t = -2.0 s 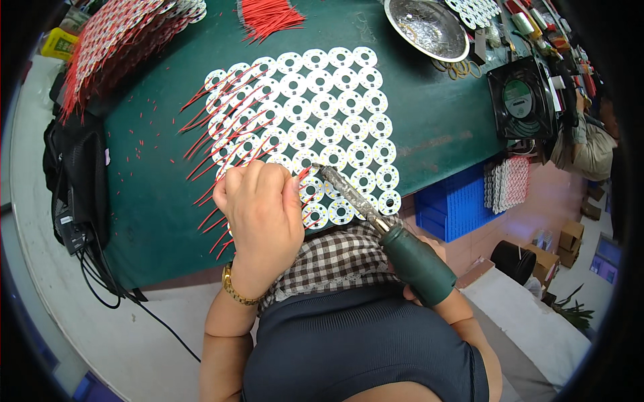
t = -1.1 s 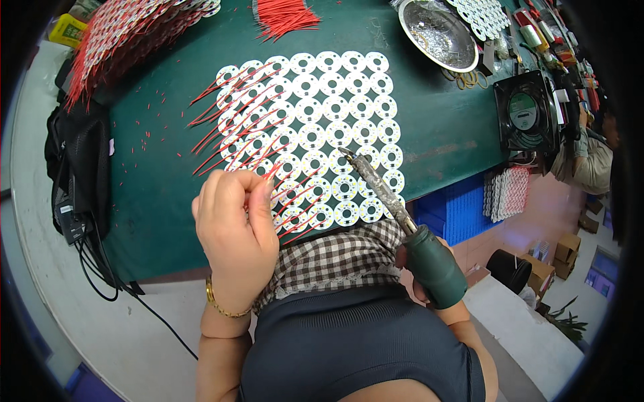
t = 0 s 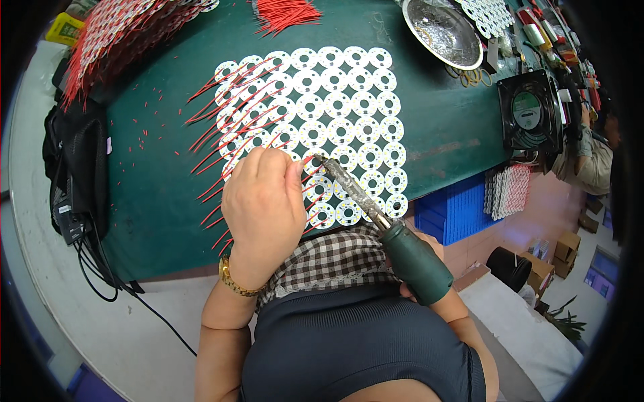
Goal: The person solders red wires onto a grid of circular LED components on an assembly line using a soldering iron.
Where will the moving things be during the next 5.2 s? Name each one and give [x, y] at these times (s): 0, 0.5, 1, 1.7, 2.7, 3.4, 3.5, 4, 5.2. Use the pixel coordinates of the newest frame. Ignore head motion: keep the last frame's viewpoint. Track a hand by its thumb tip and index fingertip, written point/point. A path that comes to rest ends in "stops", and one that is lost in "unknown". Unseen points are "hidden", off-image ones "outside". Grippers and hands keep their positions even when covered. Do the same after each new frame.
green soldering gun: [401, 242] [400, 243] [404, 246] [404, 243] [434, 226] [407, 224] [403, 223] [402, 228] [400, 211]
small bunch of red wires: [306, 161] [306, 161] [306, 161] [304, 162] [301, 161] [308, 146] [308, 145] [308, 146] [297, 136]
left hand: [297, 165]/[287, 172] [297, 166]/[286, 171] [295, 164]/[287, 172] [297, 165]/[285, 175] [292, 163]/[283, 174] [301, 147]/[286, 157] [301, 147]/[286, 157] [300, 146]/[286, 157] [288, 140]/[275, 144]
right hand: [382, 299]/[386, 242] [378, 298]/[390, 241] [382, 303]/[388, 241] [386, 302]/[386, 238] [413, 285]/[404, 215] [389, 286]/[387, 227] [382, 285]/[388, 226] [380, 283]/[383, 232] [397, 276]/[384, 214]

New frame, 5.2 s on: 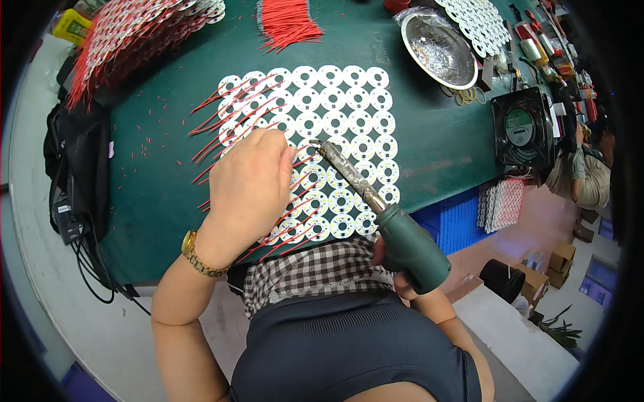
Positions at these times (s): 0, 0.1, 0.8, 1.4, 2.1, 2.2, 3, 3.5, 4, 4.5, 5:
green soldering gun: [395, 223] [393, 222] [398, 226] [476, 167] [486, 153] [480, 156] [485, 151] [465, 87] outside [431, 20] [385, 29]
small bunch of red wires: hidden hidden hidden hidden hidden hidden hidden [274, 6] [284, 26] [295, 33] [307, 41]
left hand: [291, 153]/[279, 156] [288, 151]/[278, 156] [290, 151]/[279, 156] [306, 207]/[292, 128] [273, 82]/[271, 70] [291, 47]/[285, 39] [303, 34]/[304, 23] [275, 6]/[273, 4] [286, 25]/[283, 25] [307, 41]/[312, 32] [305, 38]/[298, 41]
right hand: [392, 285]/[380, 226] [384, 282]/[374, 238] [383, 301]/[378, 232] [497, 223]/[444, 180] [492, 206]/[453, 164] [485, 209]/[450, 172] [491, 202]/[456, 168] [487, 134]/[440, 111] [453, 53]/[415, 25] [438, 76]/[413, 35] [383, 84]/[385, 53]

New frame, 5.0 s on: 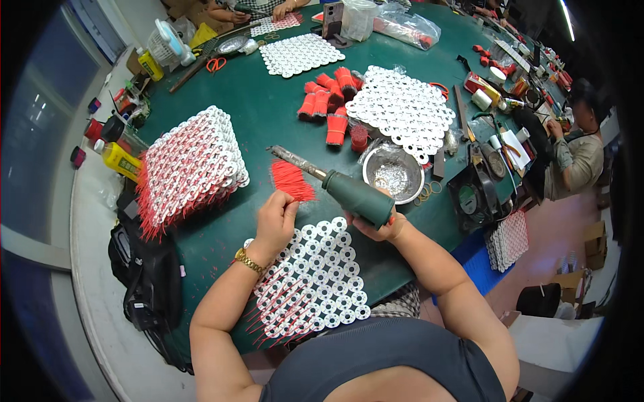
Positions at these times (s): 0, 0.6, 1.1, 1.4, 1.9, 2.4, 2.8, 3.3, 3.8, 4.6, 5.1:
green soldering gun: [340, 186] [387, 166] [379, 239] [371, 260] [376, 263] [382, 263] [380, 262] [383, 265] [371, 266] [375, 262] [360, 266]
small bunch of red wires: [296, 202] [281, 184] [285, 241] stops
left hand: [295, 201]/[290, 203] [282, 187]/[282, 188] [281, 242]/[276, 248] stops
right hand: [346, 226]/[342, 205] [389, 210]/[374, 182] [377, 277]/[368, 255] [371, 306]/[364, 288] [375, 309]/[367, 289] [373, 311]/[371, 284] [370, 310]/[368, 282] [372, 326]/[374, 283] [367, 325]/[363, 287] [365, 318]/[367, 284] [358, 309]/[359, 277]

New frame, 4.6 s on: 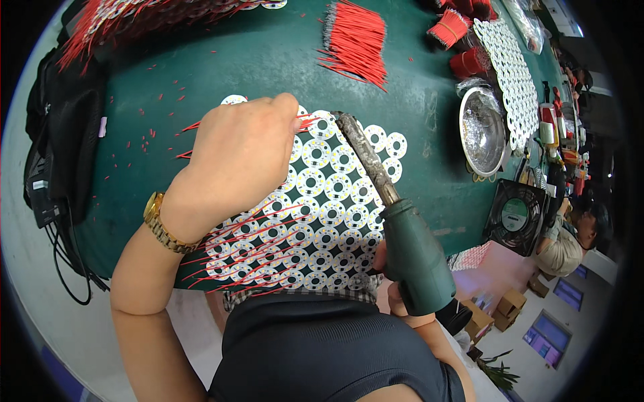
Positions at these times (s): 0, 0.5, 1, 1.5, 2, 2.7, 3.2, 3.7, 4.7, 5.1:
green soldering gun: [404, 221] [387, 217] [390, 213] [407, 211] [393, 211] [402, 210] [409, 200] [446, 205] [407, 214] [387, 217]
small bunch of red wires: [304, 123] [306, 123] [306, 122] [307, 122] [308, 122] [310, 121] [309, 121] [311, 119] [317, 124] [316, 126]
left hand: [293, 119]/[275, 126] [293, 122]/[275, 129] [293, 122]/[277, 128] [293, 122]/[278, 128] [294, 121]/[278, 126] [298, 123]/[282, 127] [297, 122]/[279, 127] [298, 122]/[281, 126] [312, 130]/[296, 133] [311, 127]/[297, 131]
right hand: [360, 291]/[377, 241] [357, 276]/[380, 234] [360, 280]/[374, 246] [368, 282]/[385, 227] [362, 280]/[382, 232] [376, 285]/[395, 217] [399, 286]/[386, 215] [421, 284]/[405, 215] [382, 271]/[386, 252] [377, 280]/[376, 246]

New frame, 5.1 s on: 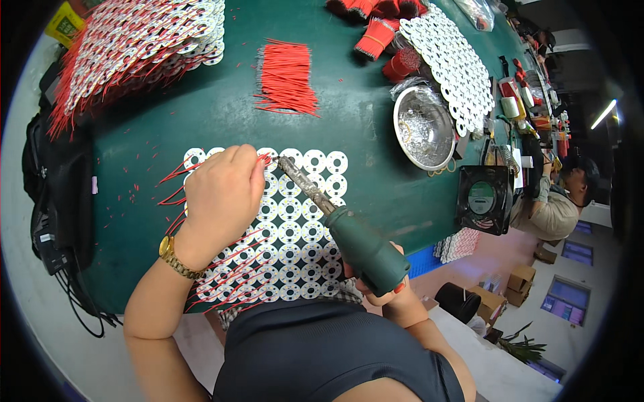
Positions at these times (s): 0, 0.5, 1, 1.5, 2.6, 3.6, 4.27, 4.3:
green soldering gun: [345, 226] [353, 229] [358, 226] [387, 232] [348, 237] stops
small bunch of red wires: [265, 160] [266, 159] [267, 158] [258, 157] [254, 173] stops
left hand: [260, 162]/[249, 168] [259, 161]/[248, 169] [263, 162]/[249, 170] [249, 158]/[237, 165] [247, 179]/[239, 187] stops
right hand: [347, 284]/[339, 254] [355, 294]/[347, 231] [361, 295]/[353, 230] [376, 308]/[354, 234] [343, 295]/[340, 277] [345, 298]/[346, 244] [341, 303]/[347, 245] [341, 303]/[347, 245]

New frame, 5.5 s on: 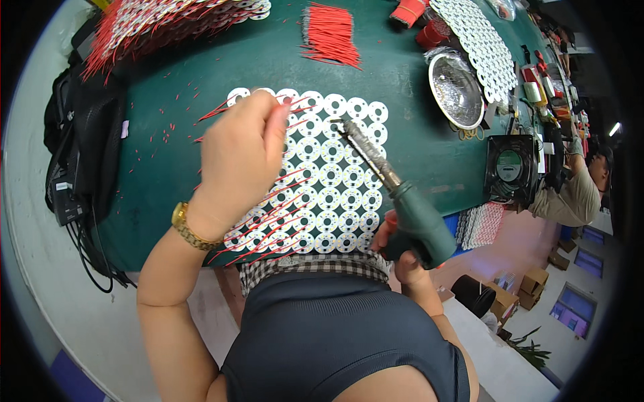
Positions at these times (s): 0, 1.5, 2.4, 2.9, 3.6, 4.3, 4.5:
green soldering gun: [409, 201] [386, 199] [396, 213] [381, 212] [377, 213] [388, 212] [402, 215]
small bunch of red wires: [286, 103] [308, 123] [293, 139] stops
left hand: [284, 107]/[272, 117] [300, 126]/[290, 132] [289, 143]/[273, 151] [286, 146]/[272, 153] [289, 144]/[274, 152] stops
right hand: [410, 268]/[384, 211] [376, 258]/[373, 225] [407, 273]/[381, 221] [379, 270]/[373, 215] [370, 270]/[367, 239] [381, 264]/[375, 225] [394, 274]/[382, 221]

